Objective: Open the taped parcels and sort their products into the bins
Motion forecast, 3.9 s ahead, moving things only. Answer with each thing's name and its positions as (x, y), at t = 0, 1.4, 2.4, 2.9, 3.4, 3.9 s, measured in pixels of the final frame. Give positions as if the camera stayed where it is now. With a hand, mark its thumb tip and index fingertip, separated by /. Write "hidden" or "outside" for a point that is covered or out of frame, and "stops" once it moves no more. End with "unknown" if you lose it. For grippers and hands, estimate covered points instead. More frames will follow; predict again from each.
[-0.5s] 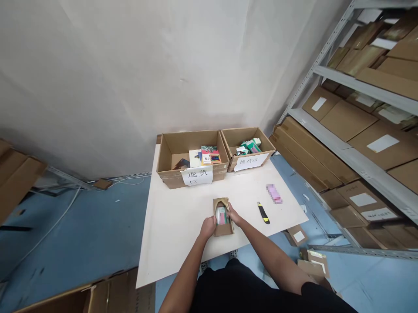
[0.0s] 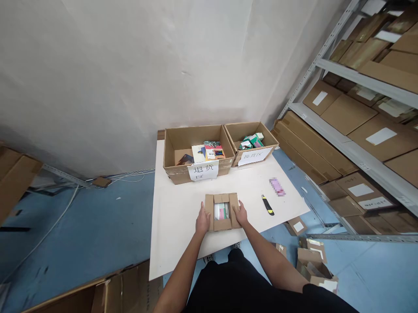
small cardboard parcel with white padding: (222, 211) (210, 210) (210, 210) (211, 206) (210, 208) (201, 209)
green product box: (223, 210) (210, 215) (210, 208) (209, 204) (209, 206) (215, 200)
left hand: (207, 213)/(205, 204) (210, 229)/(211, 231) (208, 228)/(211, 228) (210, 225)/(212, 220) (210, 226)/(212, 225) (199, 226)/(201, 227)
right hand: (234, 206)/(235, 201) (214, 227)/(205, 212) (216, 206)/(210, 200) (206, 213)/(206, 205) (207, 211)/(206, 201) (217, 200)/(215, 194)

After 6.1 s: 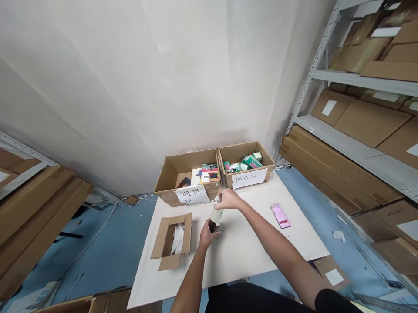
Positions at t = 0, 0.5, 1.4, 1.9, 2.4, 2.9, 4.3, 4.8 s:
white bottle with silver cap: (217, 211) (216, 202) (214, 198) (217, 195) (215, 200) (214, 208) (208, 220) (212, 224)
left hand: (220, 233)/(212, 218) (223, 207)/(211, 188) (217, 192)/(196, 175) (219, 196)/(199, 176) (215, 193)/(198, 177) (215, 200)/(207, 191) (208, 223)/(205, 210) (212, 227)/(211, 215)
right hand: (215, 208)/(218, 200) (212, 201)/(213, 185) (215, 219)/(222, 186) (214, 217)/(228, 185) (215, 218)/(227, 187) (214, 225)/(221, 198) (222, 220)/(220, 227) (221, 220)/(219, 227)

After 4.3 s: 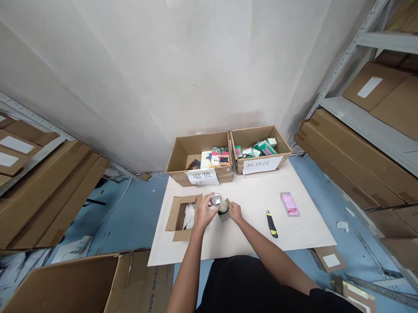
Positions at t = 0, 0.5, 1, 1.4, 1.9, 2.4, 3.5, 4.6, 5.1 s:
small cardboard parcel with white padding: (184, 217) (184, 217) (184, 217) (184, 217) (184, 217) (184, 217) (216, 218) outside outside
green product box: (224, 211) (224, 213) (219, 210) (224, 202) (242, 142) (242, 139) (246, 152) hidden hidden
left hand: (218, 205)/(216, 193) (221, 209)/(221, 198) (221, 216)/(213, 205) (223, 205)/(219, 199) (238, 148)/(234, 140) (212, 154)/(210, 144) (211, 236)/(214, 235) (339, 312)/(350, 312) (226, 278)/(230, 263)
right hand: (230, 203)/(228, 209) (229, 203)/(228, 209) (224, 209)/(223, 205) (224, 205)/(227, 197) (241, 146)/(244, 137) (243, 152)/(245, 141) (224, 236)/(221, 236) outside (246, 274)/(245, 256)

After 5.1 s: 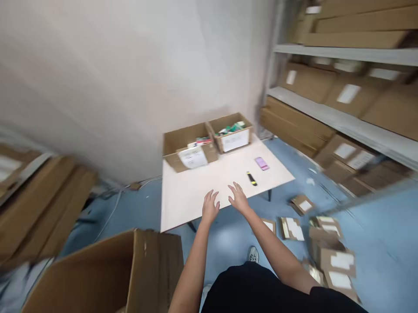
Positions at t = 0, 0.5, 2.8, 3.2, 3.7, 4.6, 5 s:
small taped cardboard parcel: hidden hidden outside (147, 307) (126, 306) (115, 250) (201, 191)
left hand: (216, 203)/(218, 193) outside/(97, 305) unknown
right hand: (229, 198)/(227, 187) (127, 280)/(114, 275) (158, 302)/(144, 304) (156, 297)/(141, 302) (139, 290)/(122, 300) (136, 247)/(114, 240) (206, 199)/(206, 186)

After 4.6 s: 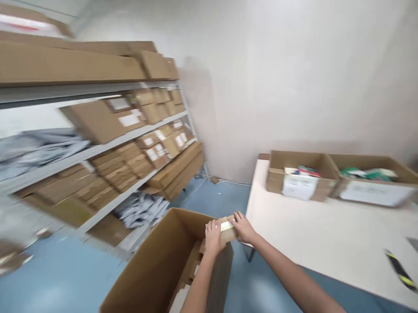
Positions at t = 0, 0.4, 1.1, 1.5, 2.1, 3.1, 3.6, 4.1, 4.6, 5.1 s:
small taped cardboard parcel: (227, 229) (312, 227) (309, 224) (316, 223) (318, 222) (318, 221) (324, 224) (327, 227) (316, 222) (315, 223)
black and yellow utility knife: (401, 270) (401, 270) (393, 257) (396, 265) hidden hidden (337, 244) (358, 240) (339, 234) (347, 246)
left hand: (223, 242)/(221, 220) (301, 228)/(304, 211) (308, 227)/(303, 212) (313, 231)/(311, 213) (317, 230)/(316, 212) (317, 233)/(313, 213) (325, 234)/(314, 215) (336, 236)/(316, 222) (319, 232)/(315, 219) (320, 232)/(317, 220)
right hand: (240, 239)/(228, 220) (317, 243)/(319, 226) (392, 257)/(400, 250) (377, 259)/(388, 255) unknown

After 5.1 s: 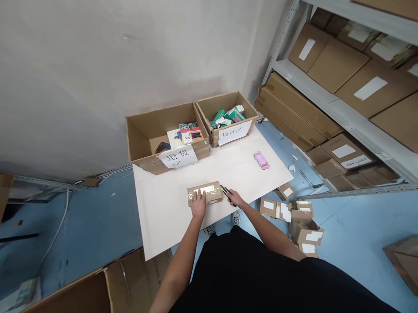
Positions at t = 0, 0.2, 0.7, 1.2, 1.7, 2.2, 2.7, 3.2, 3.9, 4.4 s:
small taped cardboard parcel: (205, 194) (205, 194) (204, 192) (208, 194) (209, 186) (209, 185) (211, 186) (215, 191) (190, 200) (174, 210)
black and yellow utility knife: (228, 195) (229, 200) (222, 185) (223, 185) (232, 181) (230, 189) (227, 185) (218, 189) (204, 194) (183, 206)
left hand: (210, 200)/(206, 190) (210, 200)/(206, 191) (201, 198)/(193, 191) (207, 203)/(213, 187) (213, 189)/(204, 182) (213, 188)/(204, 182) (209, 186)/(202, 178) (215, 201)/(213, 191) (185, 215)/(186, 203) (172, 225)/(168, 202)
right hand: (225, 192)/(227, 195) (228, 197)/(231, 200) (214, 189)/(220, 186) (219, 190)/(224, 183) (230, 180)/(232, 184) (228, 188)/(232, 193) (223, 189)/(228, 190) unknown

